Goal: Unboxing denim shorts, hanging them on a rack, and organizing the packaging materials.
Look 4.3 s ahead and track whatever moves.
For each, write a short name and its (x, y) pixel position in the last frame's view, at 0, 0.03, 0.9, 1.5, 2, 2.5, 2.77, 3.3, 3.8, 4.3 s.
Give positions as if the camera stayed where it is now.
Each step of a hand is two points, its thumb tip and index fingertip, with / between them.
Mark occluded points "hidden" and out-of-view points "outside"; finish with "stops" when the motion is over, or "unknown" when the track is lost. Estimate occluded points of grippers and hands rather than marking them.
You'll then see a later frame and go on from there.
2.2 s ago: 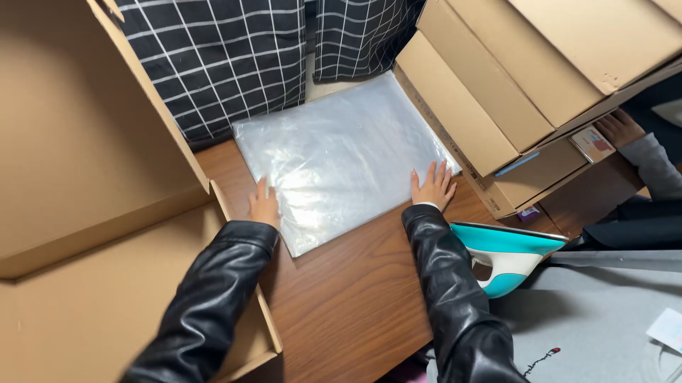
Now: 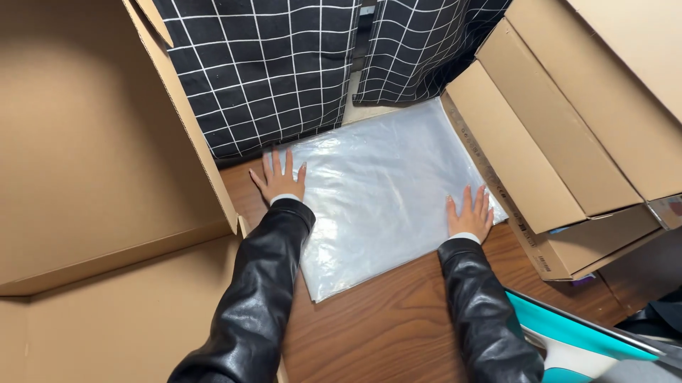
empty cardboard mailer box: (112, 255) (112, 255) (112, 255) (112, 255) (112, 255) (145, 243) (164, 225) (181, 239) (186, 325) (173, 353)
left hand: (308, 168)/(294, 153) (307, 168)/(292, 153) (304, 171)/(288, 154) (341, 266)/(338, 218) (348, 290)/(341, 249) outside outside outside outside outside
right hand: (449, 199)/(467, 188) (450, 199)/(467, 188) (395, 158)/(415, 141) (423, 212)/(457, 191) (406, 249)/(432, 224) (253, 307)/(259, 281) (198, 334)/(221, 297) outside/(187, 331) outside outside

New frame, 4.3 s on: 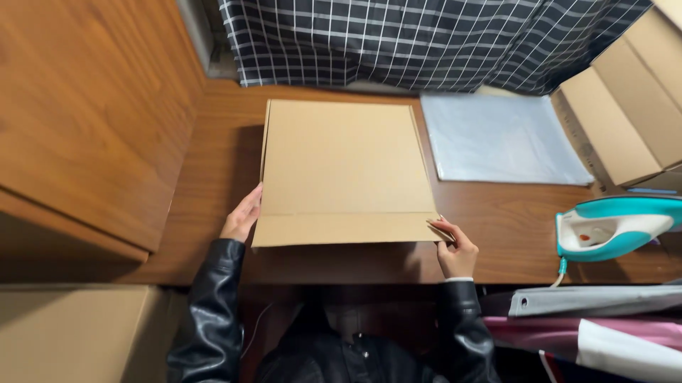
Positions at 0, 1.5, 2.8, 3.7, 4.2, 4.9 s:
left hand: (262, 204)/(264, 186) (284, 215)/(273, 197) (272, 186)/(261, 169) (271, 186)/(259, 170) (273, 186)/(260, 169) (274, 209)/(260, 178)
right hand: (443, 240)/(434, 222) (431, 217)/(439, 212) (406, 209)/(416, 197) (407, 210)/(417, 201) (402, 215)/(417, 201) (383, 223)/(424, 210)

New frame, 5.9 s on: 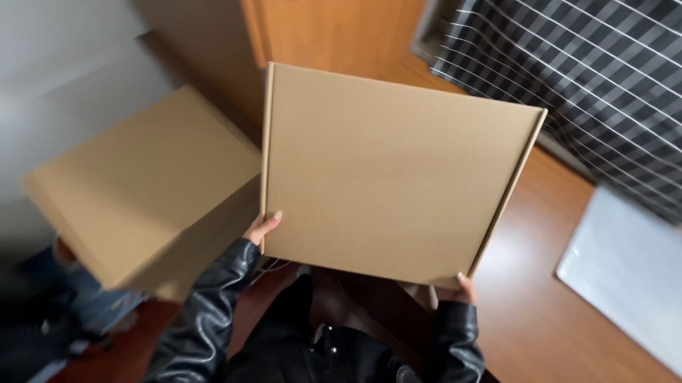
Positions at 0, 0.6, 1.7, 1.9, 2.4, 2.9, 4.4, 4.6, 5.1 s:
empty cardboard mailer box: (384, 179) (171, 150) outside outside (89, 95) (117, 109) (173, 159) (179, 162) (142, 140)
left hand: (277, 214)/(282, 206) (32, 274)/(36, 264) outside outside (56, 152)/(50, 159) (81, 170)/(78, 176) (142, 205)/(141, 207) (150, 208)/(151, 209) (111, 164)/(116, 163)
right hand: (457, 274)/(449, 259) (303, 213)/(301, 195) (111, 123)/(128, 116) (124, 146)/(136, 141) (143, 150)/(148, 146) (148, 155)/(149, 149) (152, 156)/(152, 152) (153, 157)/(154, 153) (145, 162)/(150, 154)

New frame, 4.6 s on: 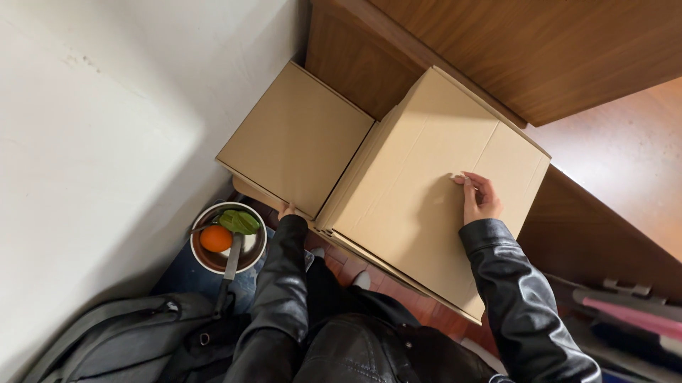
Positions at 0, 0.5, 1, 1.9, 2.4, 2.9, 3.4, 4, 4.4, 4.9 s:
empty cardboard mailer box: (297, 140) (292, 123) stops
cardboard mailer box for shorts: (442, 189) (442, 189) (425, 189) (420, 177) (425, 184) (509, 227) (619, 261) outside outside outside
left hand: (290, 200)/(283, 200) (280, 169)/(275, 165) (301, 157)/(310, 146) (372, 145)/(353, 129) (389, 155)/(356, 134) (522, 220)/(482, 187) (591, 212)/(575, 194) (678, 175)/(636, 179) (654, 133)/(609, 149) (626, 162)/(605, 167)
right hand: (469, 180)/(465, 174) (464, 187)/(465, 177) (480, 231)/(494, 233) (491, 233)/(497, 237) (500, 232)/(490, 229) (584, 283)/(567, 273) outside/(669, 314) outside outside/(660, 201) outside/(678, 233)

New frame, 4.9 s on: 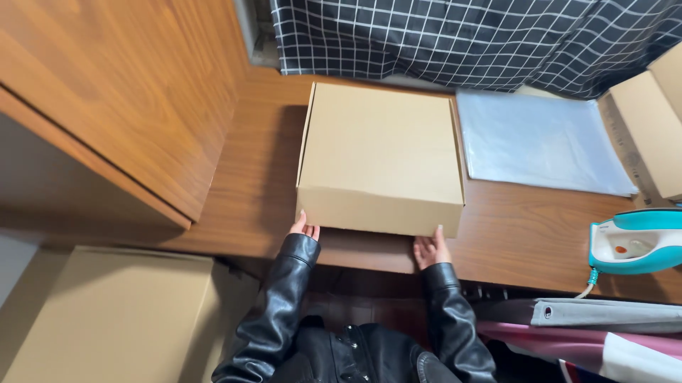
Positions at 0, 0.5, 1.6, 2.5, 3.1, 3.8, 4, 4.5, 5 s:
cardboard mailer box for shorts: (380, 154) (391, 160) (383, 112) (378, 114) stops
clear plastic bag: hidden hidden (373, 171) (373, 171) (368, 173) (373, 171) (380, 152) (379, 158) (384, 149)
gray denim shorts: hidden hidden (374, 168) (374, 168) (368, 171) (371, 168) (374, 140) (374, 140) (363, 138)
left hand: (304, 207)/(306, 215) (300, 191)/(299, 195) (323, 35)/(334, 46) (337, 170)/(330, 167) (338, 175)/(325, 165) (342, 166)/(332, 170) (324, 128)/(344, 133) (334, 143)/(326, 132) (309, 137)/(322, 141)
right hand: (438, 225)/(428, 232) (500, 207)/(493, 208) (511, 66)/(514, 59) (429, 189)/(433, 182) (406, 198)/(427, 182) (427, 183)/(421, 189) (463, 158)/(433, 154) (482, 165)/(468, 149) (479, 162)/(470, 155)

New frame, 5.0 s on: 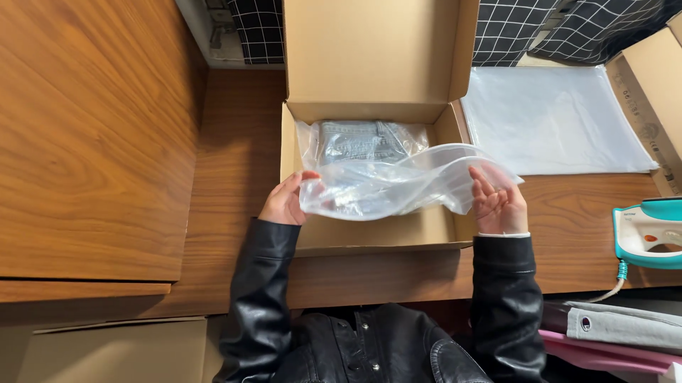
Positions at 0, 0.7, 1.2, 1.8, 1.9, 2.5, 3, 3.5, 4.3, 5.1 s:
clear plastic bag: (389, 176) (381, 178) (379, 177) (383, 182) (387, 184) (386, 172) (390, 162) (386, 189) (376, 176) (395, 191)
gray denim shorts: (362, 163) (364, 166) (364, 166) (367, 171) (370, 167) (375, 165) (454, 166) (455, 211) (561, 294) (551, 351)
left hand: (297, 176)/(313, 176) (352, 188)/(346, 193) (355, 193)/(348, 199) (363, 199)/(360, 199) (334, 178)/(333, 177) (330, 174)/(327, 175) (317, 165)/(317, 164) (315, 157)/(311, 158) (301, 146)/(300, 145) (488, 303)/(468, 257)
right hand: (503, 178)/(490, 169) (382, 222)/(376, 197) (342, 217)/(344, 206) (338, 219)/(342, 209) (351, 213)/(356, 201) (414, 175)/(414, 171) (489, 163)/(489, 159) (542, 189)/(536, 187) outside outside

